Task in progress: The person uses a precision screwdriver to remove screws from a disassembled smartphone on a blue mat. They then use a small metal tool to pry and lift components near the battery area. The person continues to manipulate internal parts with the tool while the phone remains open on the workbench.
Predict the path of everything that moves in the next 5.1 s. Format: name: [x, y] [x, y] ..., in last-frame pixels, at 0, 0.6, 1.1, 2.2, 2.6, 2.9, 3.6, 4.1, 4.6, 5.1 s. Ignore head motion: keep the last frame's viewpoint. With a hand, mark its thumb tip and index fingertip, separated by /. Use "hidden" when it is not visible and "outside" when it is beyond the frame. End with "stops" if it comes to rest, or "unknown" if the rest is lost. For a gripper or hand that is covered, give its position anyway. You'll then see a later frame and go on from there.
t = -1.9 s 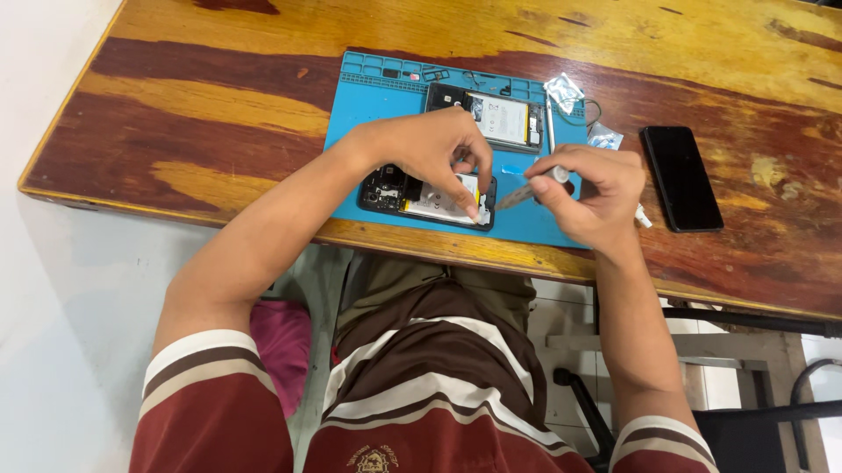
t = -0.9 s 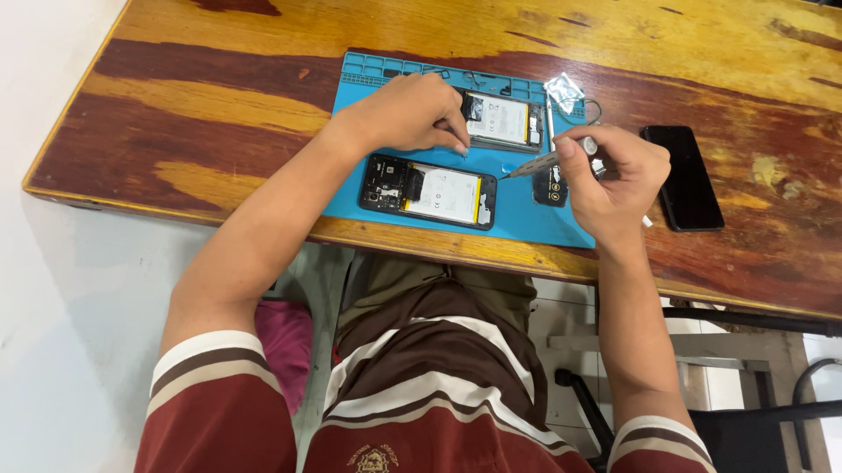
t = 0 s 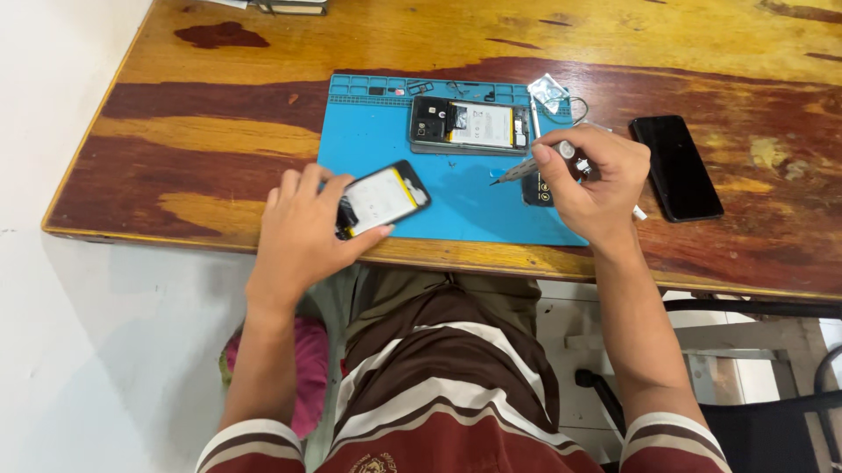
gray precision screwdriver: [530, 166] [506, 167] [504, 171] [494, 158] [480, 165] [469, 158] [470, 165] [471, 167] [474, 168] [480, 169]
opened black smartphone with exposed battery: [367, 206] [395, 199] [417, 197] [413, 203] [404, 210] stops
left hand: [387, 233]/[350, 182] [383, 275]/[384, 203] [442, 250]/[411, 171] [451, 233]/[406, 167] [460, 205]/[465, 177] [456, 187]/[461, 189] [470, 183]/[470, 182] [462, 174]/[430, 160] [458, 179]/[450, 173] [444, 198]/[438, 176]
right hand: [536, 143]/[542, 144] [507, 151]/[515, 147] [507, 150]/[511, 153] [492, 138]/[498, 140] [471, 148]/[488, 152] [466, 138]/[473, 140] [466, 144]/[472, 141] [463, 154]/[472, 148] [465, 154]/[476, 151] [473, 148]/[483, 147]

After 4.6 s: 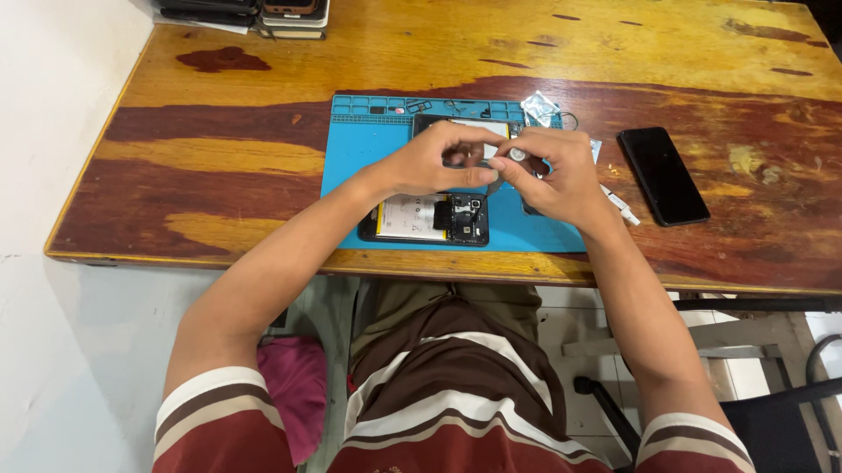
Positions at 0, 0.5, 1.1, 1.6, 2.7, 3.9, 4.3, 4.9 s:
gray precision screwdriver: [501, 173] [505, 174] [509, 173] [512, 159] [495, 174] [491, 177] [490, 176] [501, 160]
left hand: [489, 183]/[478, 179] [473, 201]/[465, 183] [471, 199]/[474, 189] [474, 201]/[477, 186] [454, 178]/[454, 170] [478, 196]/[463, 182] [475, 197]/[437, 176] [471, 200]/[471, 188]
right hand: [493, 161]/[502, 159] [500, 155]/[508, 155] [502, 155]/[510, 153] [519, 136]/[524, 135] [493, 152]/[501, 153] [484, 167]/[489, 158] [486, 162]/[492, 158] [506, 137]/[510, 136]

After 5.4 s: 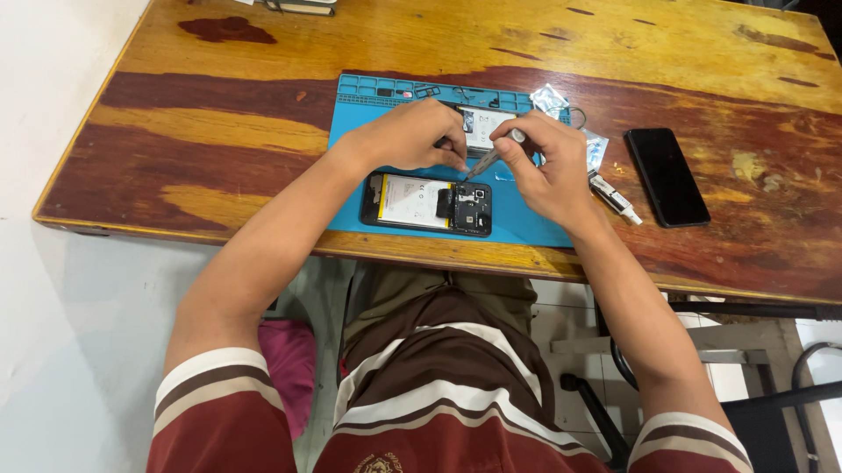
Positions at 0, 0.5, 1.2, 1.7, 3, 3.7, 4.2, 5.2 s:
gray precision screwdriver: [491, 156] [488, 160] [495, 157] [485, 156] [510, 152] [490, 174] [499, 172] [491, 174]
left hand: [460, 170]/[458, 162] [465, 170]/[463, 161] [493, 182]/[477, 164] [487, 153]/[436, 143] [465, 164]/[469, 158] [466, 167]/[471, 157] [477, 201]/[481, 188] [490, 172]/[461, 163]
right hand: [495, 139]/[497, 135] [489, 142]/[493, 138] [488, 147]/[493, 139] [483, 141]/[487, 135] [522, 125]/[521, 129] [490, 155]/[496, 154] [495, 154]/[501, 153] [487, 162]/[493, 155]

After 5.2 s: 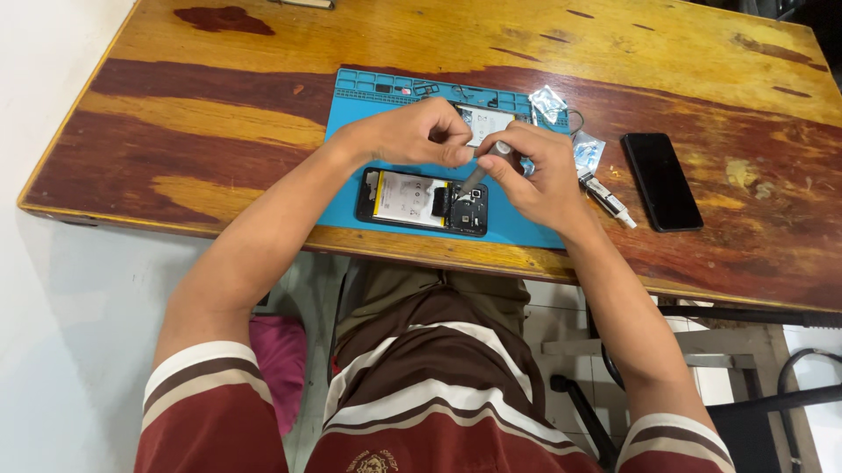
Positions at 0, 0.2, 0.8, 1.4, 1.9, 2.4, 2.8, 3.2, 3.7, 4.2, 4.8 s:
gray precision screwdriver: [482, 171] [480, 170] [495, 149] [503, 141] [509, 161] [499, 168] [500, 166] [492, 165] [487, 170] [493, 175] [493, 175]
left hand: [480, 168]/[452, 160] [478, 174]/[436, 159] [465, 167]/[454, 162] [462, 176]/[467, 163] [450, 170]/[457, 163] [452, 171]/[455, 163] [459, 185]/[466, 166] [488, 184]/[490, 171] [484, 195]/[464, 173] [480, 193]/[469, 180] [469, 202]/[424, 162]
right hand: [478, 159]/[484, 152] [477, 159]/[483, 152] [499, 129]/[504, 130] [511, 116]/[517, 117] [512, 120]/[516, 135] [499, 123]/[507, 140] [500, 123]/[507, 138] [489, 127]/[497, 135] [482, 143]/[487, 144] [488, 147]/[494, 146] [486, 148]/[495, 148]

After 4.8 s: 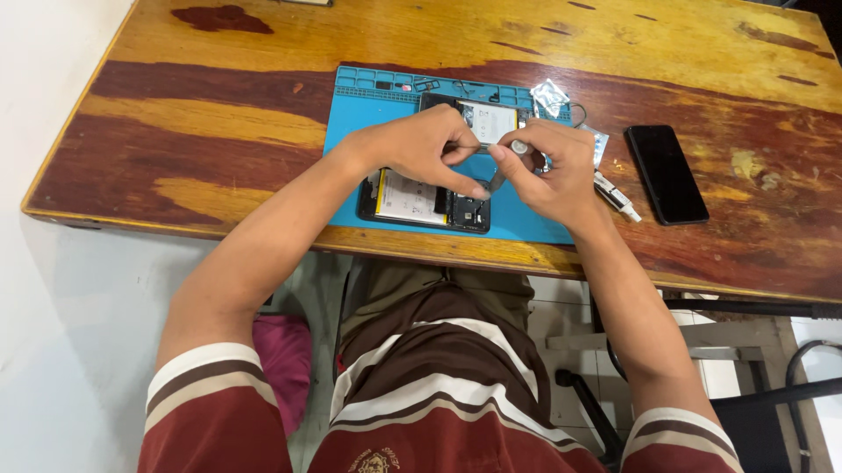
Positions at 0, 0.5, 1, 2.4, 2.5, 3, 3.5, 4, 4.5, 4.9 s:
gray precision screwdriver: [501, 173] [506, 168] [508, 154] [507, 187] [508, 189] [516, 185] [518, 190] [518, 192] [517, 193] [524, 182]
left hand: [477, 200]/[432, 161] [463, 201]/[466, 177] [474, 189]/[476, 176] [469, 174]/[470, 164] [468, 171]/[469, 162] [500, 209]/[487, 194] [498, 218]/[494, 200] [499, 218]/[459, 179] [491, 184]/[438, 156] [481, 208]/[475, 184]
right hand: [494, 146]/[502, 146] [500, 141]/[509, 143] [512, 134]/[517, 134] [500, 158]/[508, 168] [502, 160]/[509, 169] [511, 158]/[520, 164] [511, 158]/[524, 167] [513, 156]/[543, 178] [513, 155]/[545, 178] [532, 136]/[560, 166]

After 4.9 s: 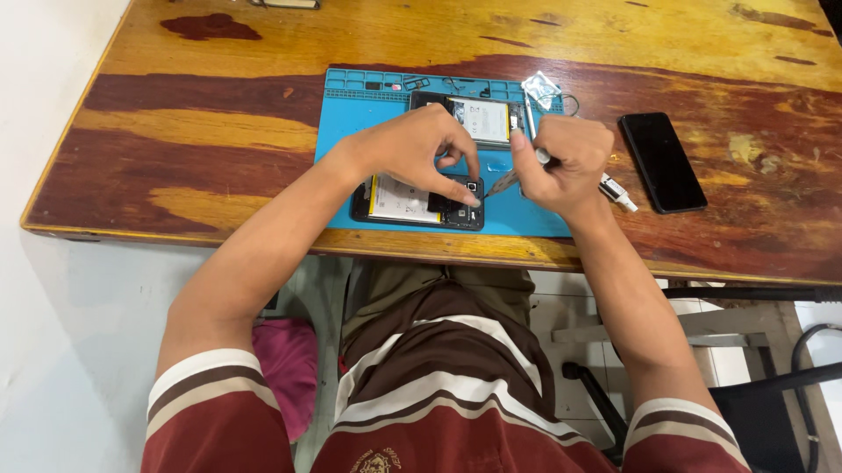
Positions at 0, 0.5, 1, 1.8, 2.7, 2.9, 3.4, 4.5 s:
gray precision screwdriver: [510, 177] [506, 184] [520, 173] [502, 192] [503, 192] [498, 194] [504, 197] [514, 187]
left hand: [470, 205]/[463, 181] [464, 220]/[473, 195] [477, 219]/[482, 210] [452, 167]/[450, 158] [457, 183]/[471, 178] [473, 216]/[452, 194] [488, 218]/[482, 199] [468, 211]/[476, 188]
right hand: [516, 131]/[546, 160] [505, 138]/[537, 164] [530, 123]/[565, 157] [497, 148]/[524, 170] [492, 155]/[525, 172] [484, 163]/[512, 175] [495, 162]/[527, 178] [513, 144]/[541, 169]

